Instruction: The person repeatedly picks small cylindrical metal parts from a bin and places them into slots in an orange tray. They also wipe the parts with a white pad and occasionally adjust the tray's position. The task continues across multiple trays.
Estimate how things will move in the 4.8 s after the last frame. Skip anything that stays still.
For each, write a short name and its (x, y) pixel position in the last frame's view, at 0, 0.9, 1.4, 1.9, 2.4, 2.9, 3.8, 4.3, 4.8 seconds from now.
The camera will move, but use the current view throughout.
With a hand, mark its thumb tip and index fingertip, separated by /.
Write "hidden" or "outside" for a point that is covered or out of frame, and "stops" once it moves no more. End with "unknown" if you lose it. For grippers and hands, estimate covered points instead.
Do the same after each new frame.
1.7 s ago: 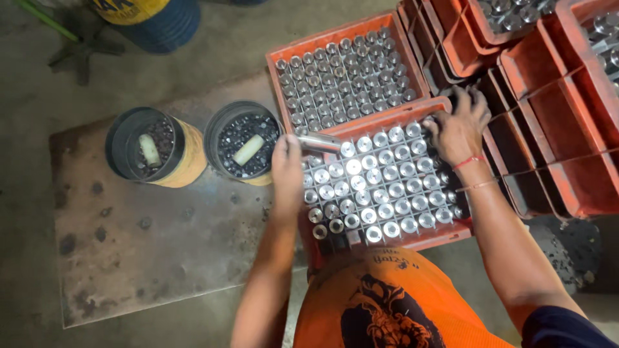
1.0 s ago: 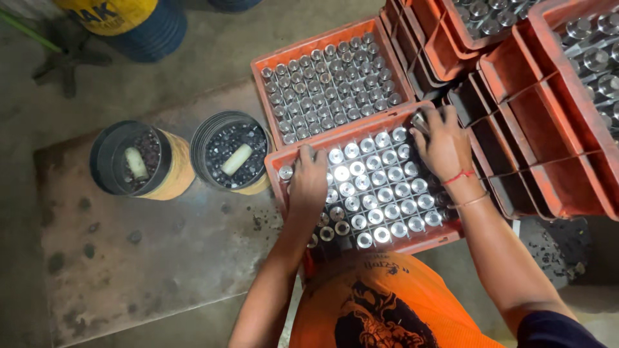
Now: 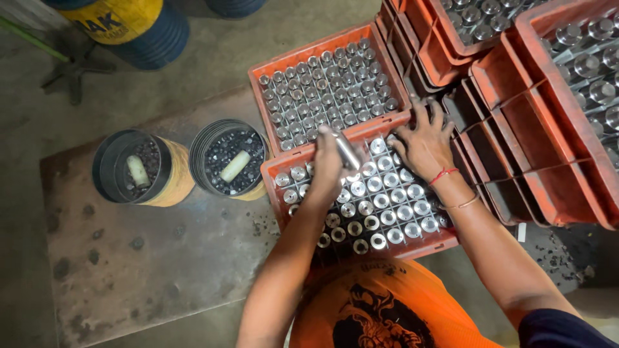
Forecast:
shiny metal cylinder: hidden hidden hidden hidden hidden hidden hidden (356, 166) (368, 170)
left hand: (347, 133)/(340, 129) (371, 173)/(364, 167) (359, 149)/(347, 143) (370, 170)/(367, 160) (356, 178)/(351, 167) (339, 152)/(337, 148) (378, 192)/(378, 179) (342, 157)/(351, 156) (374, 189)/(374, 179)
right hand: (392, 145)/(398, 130) (399, 143)/(406, 128) (396, 162)/(410, 152) (401, 157)/(411, 150) (404, 154)/(418, 137) (385, 166)/(392, 154) (388, 166)/(397, 142) (389, 183)/(401, 172) (392, 178)/(402, 171)

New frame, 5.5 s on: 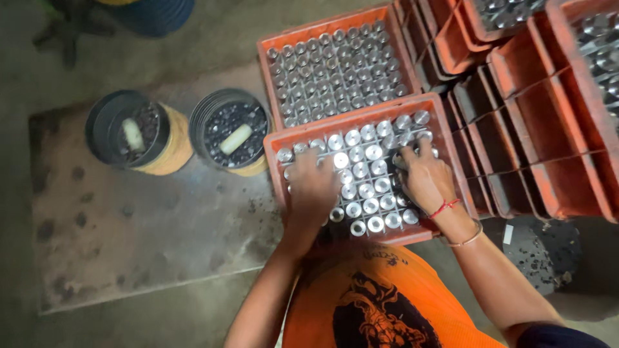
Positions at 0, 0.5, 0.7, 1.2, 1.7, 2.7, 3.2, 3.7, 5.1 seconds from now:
shiny metal cylinder: hidden hidden hidden hidden hidden hidden (355, 182) (342, 175) (366, 195)
shiny metal cylinder: hidden hidden hidden hidden hidden hidden (436, 193) (426, 202) (434, 184)
left hand: (342, 175)/(331, 161) (303, 189)/(285, 170) (294, 187)/(283, 175) (303, 190)/(290, 175) (315, 185)/(315, 180) (386, 188)/(374, 180) (333, 165)/(350, 164) (306, 146)/(330, 160) (374, 194)/(363, 175)
right hand: (405, 174)/(405, 155) (413, 158)/(426, 155) (410, 162)/(420, 156) (467, 142)/(446, 147) (413, 170)/(421, 157) (407, 184)/(411, 173) (448, 157)/(425, 186) (469, 194)/(423, 210) (426, 184)/(429, 189)

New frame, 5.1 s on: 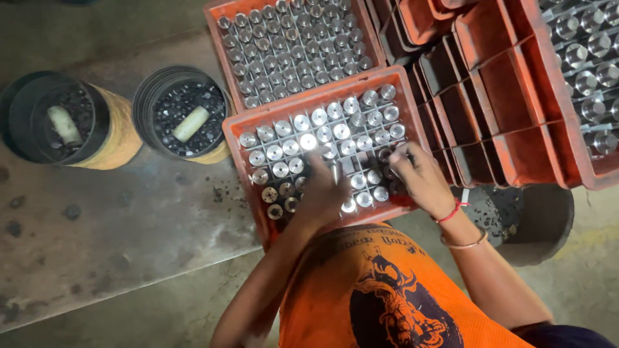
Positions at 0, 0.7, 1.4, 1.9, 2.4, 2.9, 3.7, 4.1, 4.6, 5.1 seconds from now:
shiny metal cylinder: hidden hidden hidden hidden hidden hidden (407, 114) (410, 115) (390, 106) hidden
left hand: (343, 173)/(331, 153) (363, 167)/(360, 158) (361, 184)/(354, 178) (360, 184)/(349, 166) (364, 191)/(369, 177) (375, 200)/(377, 182) (364, 187)/(370, 175) (362, 194)/(365, 184) (366, 212)/(369, 197) (363, 208)/(360, 200)
right hand: (393, 159)/(396, 163) (375, 164)/(381, 154) (410, 126)/(417, 117) (400, 131)/(410, 112) (389, 127)/(397, 116) (391, 136)/(401, 120) (431, 109)/(426, 102) (400, 115)/(418, 96) (389, 113)/(394, 100) (377, 160)/(388, 151)

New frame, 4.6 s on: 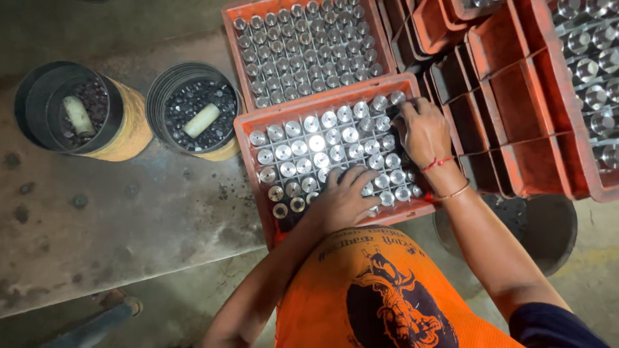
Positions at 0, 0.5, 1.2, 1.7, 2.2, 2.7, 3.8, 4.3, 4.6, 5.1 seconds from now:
shiny metal cylinder: hidden hidden hidden hidden hidden hidden (403, 202) (390, 201) (385, 198) hidden
left hand: (370, 217)/(373, 202) (366, 212)/(365, 205) (378, 206)/(376, 190) (378, 214)/(385, 200) (345, 190)/(330, 179) (330, 181)/(325, 173) (338, 198)/(332, 190) (340, 204)/(326, 191) (326, 199)/(321, 191) (339, 202)/(331, 191)
right hand: (397, 120)/(403, 108) (383, 166)/(394, 157) (380, 183)/(390, 175) (421, 151)/(404, 145) (373, 189)/(379, 172) (378, 201)/(389, 187) (393, 209)/(397, 189) (387, 215)/(396, 193) (380, 213)/(391, 190) (389, 164)/(401, 159)

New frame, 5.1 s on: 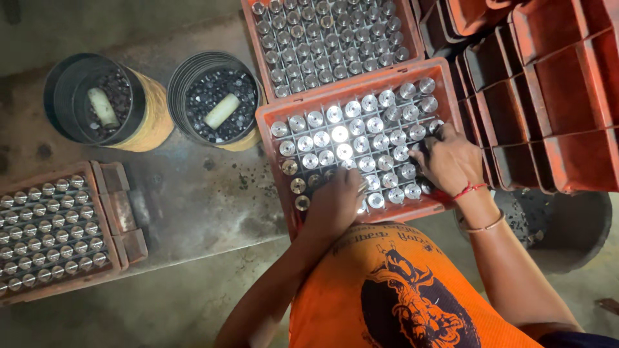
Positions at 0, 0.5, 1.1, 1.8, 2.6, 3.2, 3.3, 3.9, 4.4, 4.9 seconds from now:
left hand: (363, 193)/(355, 182) (358, 191)/(352, 184) (347, 198)/(327, 182) (338, 195)/(327, 186) (350, 207)/(349, 189) (360, 204)/(362, 193) (354, 198)/(361, 179) (365, 213)/(354, 199) (375, 210)/(366, 193) (331, 202)/(327, 187)
right hand: (415, 154)/(428, 147) (418, 147)/(427, 143) (420, 157)/(432, 144) (414, 156)/(427, 140) (372, 207)/(382, 196) (390, 212)/(394, 200) (384, 220)/(389, 203) (420, 175)/(433, 168) (433, 168)/(441, 158) (431, 178)/(442, 159)

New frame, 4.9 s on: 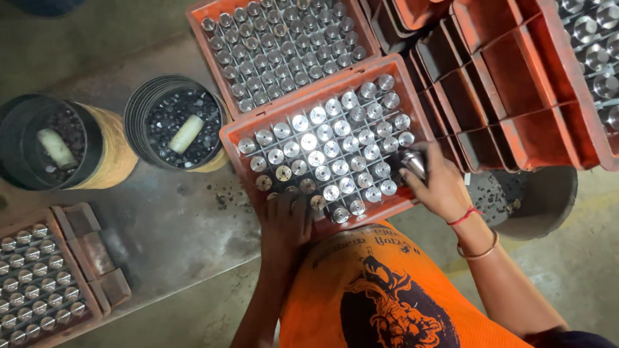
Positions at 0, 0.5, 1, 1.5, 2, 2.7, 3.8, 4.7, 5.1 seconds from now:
shiny metal cylinder: hidden hidden (434, 135) (415, 141) (406, 138) stops
shiny metal cylinder: hidden hidden hidden hidden hidden (453, 152) (412, 154) stops
shiny metal cylinder: hidden hidden hidden hidden hidden hidden (426, 172) (410, 173) (415, 167)
left hand: (310, 209)/(303, 195) (306, 209)/(296, 195) (307, 208)/(296, 194) (308, 208)/(298, 194) (307, 208)/(298, 195) (310, 209)/(298, 194) (402, 182)/(406, 167) (390, 166)/(373, 149) (405, 177)/(406, 168)
right hand: (402, 170)/(410, 151) (408, 142)/(415, 131) (449, 136)/(441, 130) (417, 155)/(417, 132) (418, 165)/(418, 147) (447, 143)/(439, 131) (439, 178)/(434, 164) (410, 180)/(409, 165) (423, 172)/(429, 159)

